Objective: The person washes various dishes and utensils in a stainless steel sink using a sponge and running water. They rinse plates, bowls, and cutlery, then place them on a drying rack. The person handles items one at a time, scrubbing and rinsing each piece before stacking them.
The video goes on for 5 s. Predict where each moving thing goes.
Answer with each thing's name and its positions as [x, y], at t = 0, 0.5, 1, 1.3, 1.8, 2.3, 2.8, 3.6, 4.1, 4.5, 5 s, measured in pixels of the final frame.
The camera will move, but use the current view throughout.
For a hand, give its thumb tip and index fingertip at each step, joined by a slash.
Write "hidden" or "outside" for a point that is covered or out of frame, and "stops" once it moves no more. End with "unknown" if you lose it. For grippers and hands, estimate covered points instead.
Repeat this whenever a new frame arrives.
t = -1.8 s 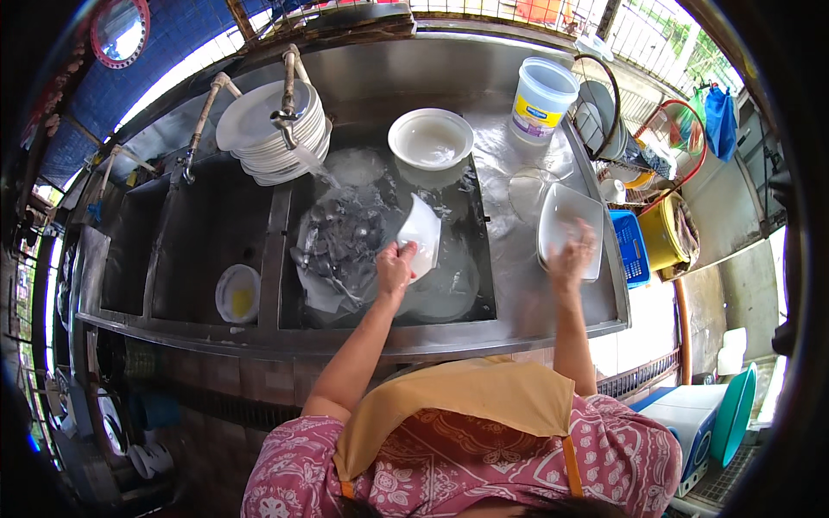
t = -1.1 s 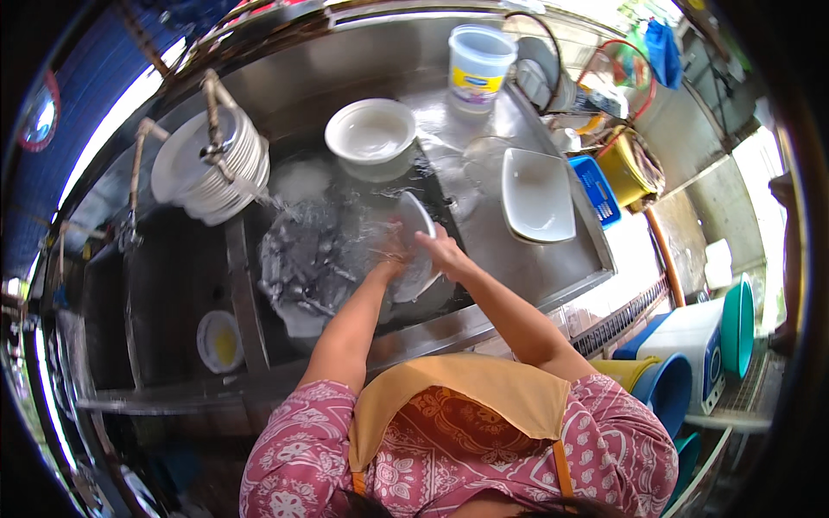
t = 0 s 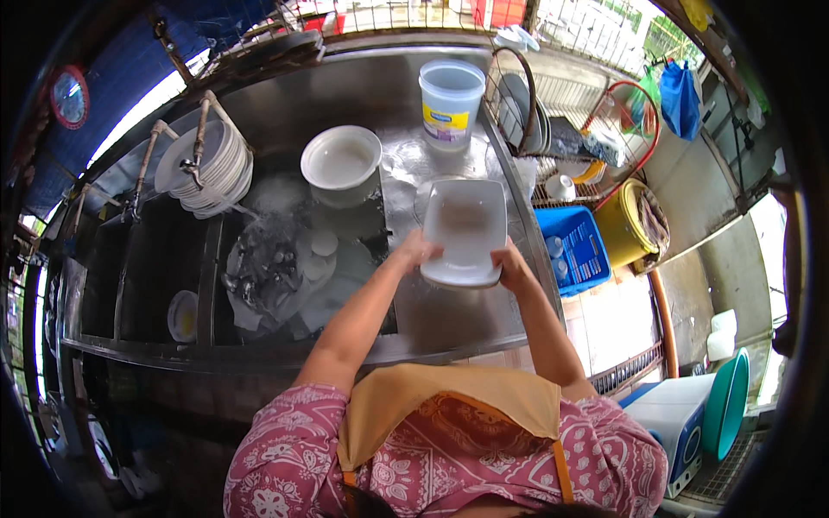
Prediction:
white rectangular dish: [464, 229] [347, 265] [425, 246] [453, 255] [442, 266] [451, 261] [423, 258] [236, 349] outside hidden hidden
stack of white rectangular dishes: [464, 237] [331, 270] [419, 262] [455, 264] [451, 268] [458, 266] [438, 257] [243, 372] outside hidden hidden
left hand: [451, 248]/[448, 236] [374, 226]/[385, 209] [392, 233]/[390, 237] [415, 240]/[406, 242] [358, 252]/[358, 253] [445, 284]/[413, 222] [413, 253]/[409, 249] [223, 384]/[220, 373] outside unknown
right hand: [498, 261]/[491, 237] [398, 289]/[386, 244] [459, 265]/[452, 244] [478, 282]/[476, 257] [475, 279]/[476, 256] [477, 282]/[478, 259] [457, 267]/[461, 231] [287, 328]/[278, 323] outside unknown

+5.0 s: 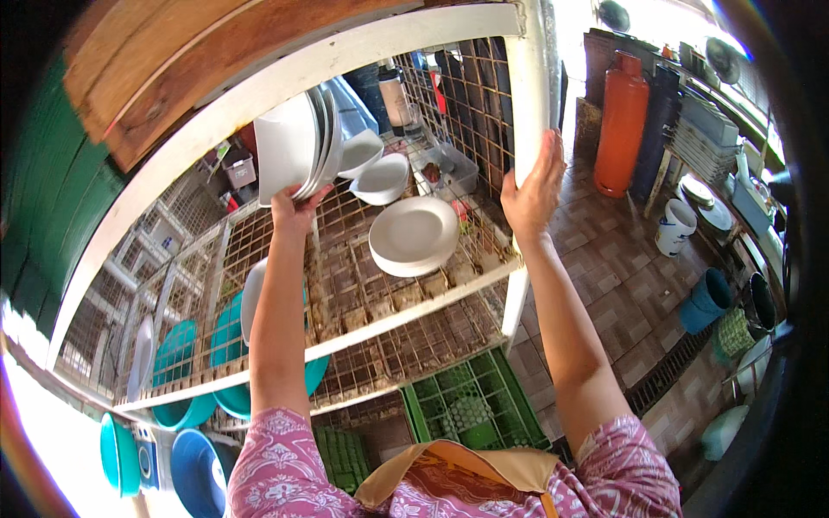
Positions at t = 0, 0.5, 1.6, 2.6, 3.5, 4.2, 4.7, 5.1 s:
white rectangular dish: [286, 145] [341, 130] [358, 129] stops
stack of white rectangular dishes: [311, 145] [353, 138] [368, 140] stops
left hand: [290, 181]/[306, 175] [341, 147]/[348, 149] [352, 146]/[355, 153] [310, 194]/[315, 196] [432, 213]/[439, 198] outside unknown
right hand: [515, 169]/[553, 131] [529, 173]/[567, 143] stops

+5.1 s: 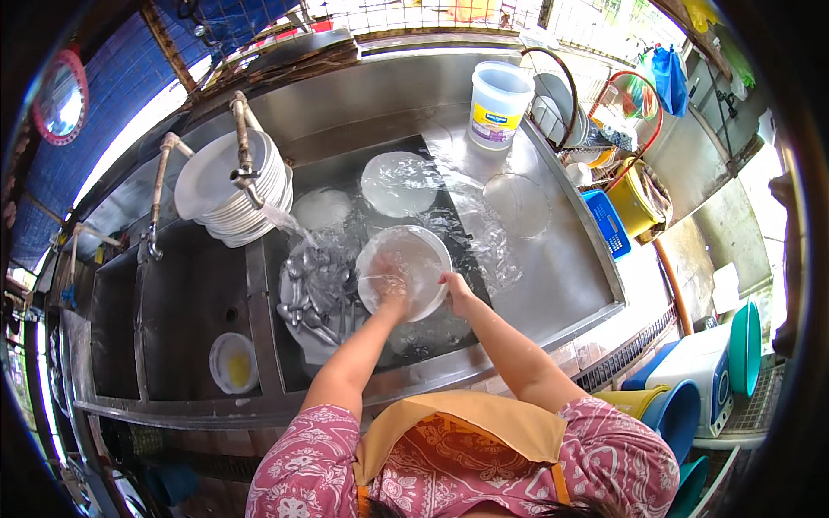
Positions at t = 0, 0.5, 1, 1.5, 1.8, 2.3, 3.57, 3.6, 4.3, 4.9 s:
round white bowl: [404, 272] [408, 265] [494, 193] [541, 220] [546, 219] [547, 217] outside outside outside hidden
round white bowl: [399, 183] [399, 183] [399, 183] [415, 200] [413, 226] [430, 237] outside outside outside hidden
left hand: [410, 275]/[400, 256] [416, 260]/[414, 236] [401, 230]/[398, 215] [420, 236]/[414, 229] [422, 259]/[419, 255] [418, 222]/[414, 221] outside outside outside outside
right hand: [442, 276]/[436, 274] [440, 266]/[432, 268] [518, 212]/[518, 176] [563, 242]/[560, 236] [566, 242]/[585, 225] [539, 255]/[539, 245] outside outside outside [359, 434]/[346, 414]

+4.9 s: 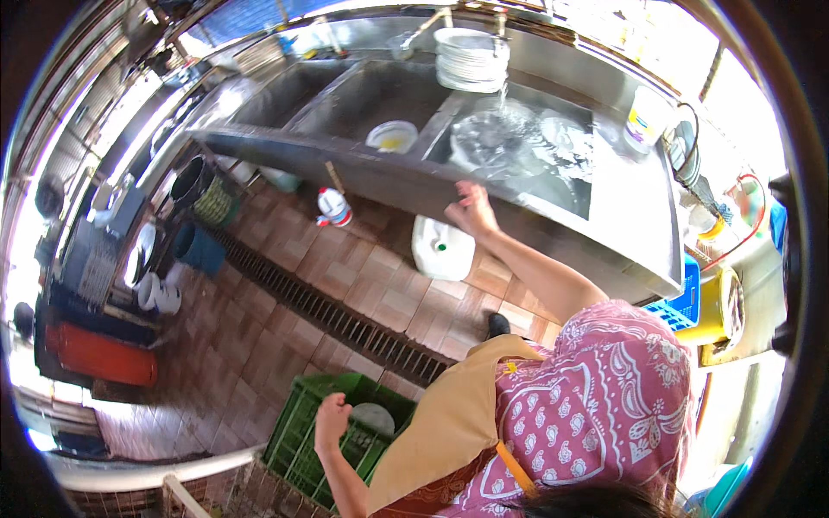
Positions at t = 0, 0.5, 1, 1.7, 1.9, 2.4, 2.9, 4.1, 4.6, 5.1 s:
bunch of metal cutlery: [490, 140] [490, 140] [490, 140] [492, 143] [499, 138] [558, 129] [637, 212] [634, 221] [643, 200] [643, 200]
metal fork: hidden hidden hidden hidden hidden hidden hidden hidden [507, 98] [420, 92]
large metal serving spoon: hidden hidden hidden hidden hidden [552, 116] [632, 192] hidden hidden hidden
left hand: [348, 407]/[341, 396] [466, 203]/[462, 195] [467, 158]/[443, 155] [491, 153]/[477, 146] [496, 145]/[485, 150] [552, 137]/[539, 140] [630, 219]/[627, 220] [619, 227]/[611, 221] [434, 67]/[427, 59] [410, 41]/[404, 48]
right hand: [453, 213]/[458, 192] [528, 202]/[533, 199] [518, 167]/[518, 169] [498, 163]/[497, 163] [498, 152]/[498, 149] [560, 134]/[565, 138] [642, 213]/[643, 217] [642, 212]/[648, 215] [512, 96]/[509, 100] [411, 81]/[409, 86]

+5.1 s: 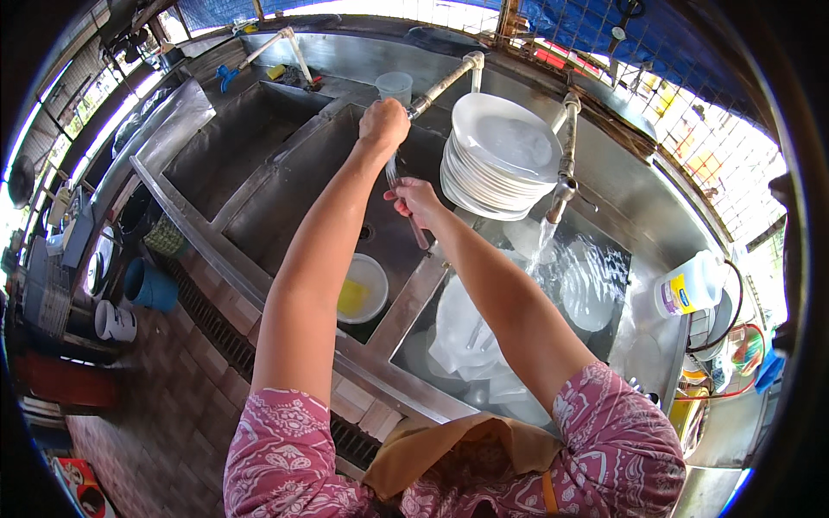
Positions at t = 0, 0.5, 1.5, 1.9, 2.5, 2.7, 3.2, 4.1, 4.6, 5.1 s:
metal fork: [407, 207] [402, 188] [629, 446] [636, 448] [638, 448] [643, 453] [646, 449] hidden hidden hidden
metal tap handle: [387, 118] [395, 122] [486, 174] hidden hidden hidden hidden hidden hidden hidden
large metal serving spoon: hidden hidden [642, 400] [642, 400] [658, 393] [684, 396] [662, 412] [689, 398] [702, 393] [645, 509]
metal serving spoon: hidden hidden hidden hidden hidden hidden hidden [625, 375] [700, 389] [647, 506]
left hand: [407, 112]/[394, 123] [409, 130]/[396, 132] [585, 401]/[596, 395] [634, 404]/[626, 398] [667, 381]/[668, 379] [691, 385]/[694, 384] [591, 330]/[590, 310] [635, 369]/[635, 365] [708, 384]/[710, 380] [676, 418]/[682, 411]
right hand: [396, 180]/[392, 188] [387, 158]/[386, 170] [627, 446]/[626, 445] [622, 458]/[630, 451] [622, 458]/[631, 449] [638, 447]/[650, 439] [644, 432]/[640, 430] [678, 414]/[670, 415] [688, 403]/[685, 398] [632, 511]/[631, 505]

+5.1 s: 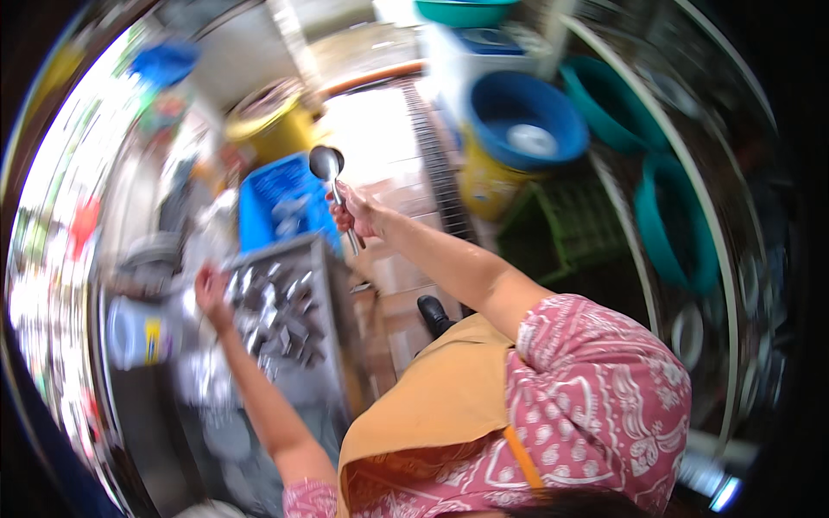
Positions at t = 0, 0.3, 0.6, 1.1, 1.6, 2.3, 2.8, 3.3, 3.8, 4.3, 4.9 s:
large metal serving spoon: [329, 163] [575, 167] [671, 227] hidden hidden hidden hidden hidden hidden hidden hidden
metal serving spoon: [323, 168] [572, 170] [669, 229] hidden hidden hidden hidden hidden hidden hidden hidden
handful of metal knives and forks: hidden hidden hidden hidden [283, 316] [284, 340] [264, 347] [247, 359] [428, 132] [624, 119] [625, 154]
pair of metal forks: hidden hidden hidden hidden hidden [279, 273] [269, 270] [258, 278] [441, 135] [621, 122] [625, 156]
left hand: [215, 273]/[206, 264] [241, 284]/[236, 277] [261, 265]/[258, 261] [254, 370]/[248, 370] [297, 297]/[263, 320] [279, 326]/[282, 326] [268, 343]/[270, 344] [255, 345]/[257, 344] [433, 128]/[431, 130] [599, 110]/[593, 114] [493, 154]/[489, 157]
right hand: [341, 185]/[335, 198] [560, 179]/[558, 182] [665, 233]/[665, 235] [649, 175]/[655, 167] [309, 254]/[295, 248] [281, 280]/[283, 266] [266, 276]/[268, 280] [245, 274]/[261, 294] [439, 137]/[415, 143] [618, 120]/[617, 123] [625, 140]/[626, 140]

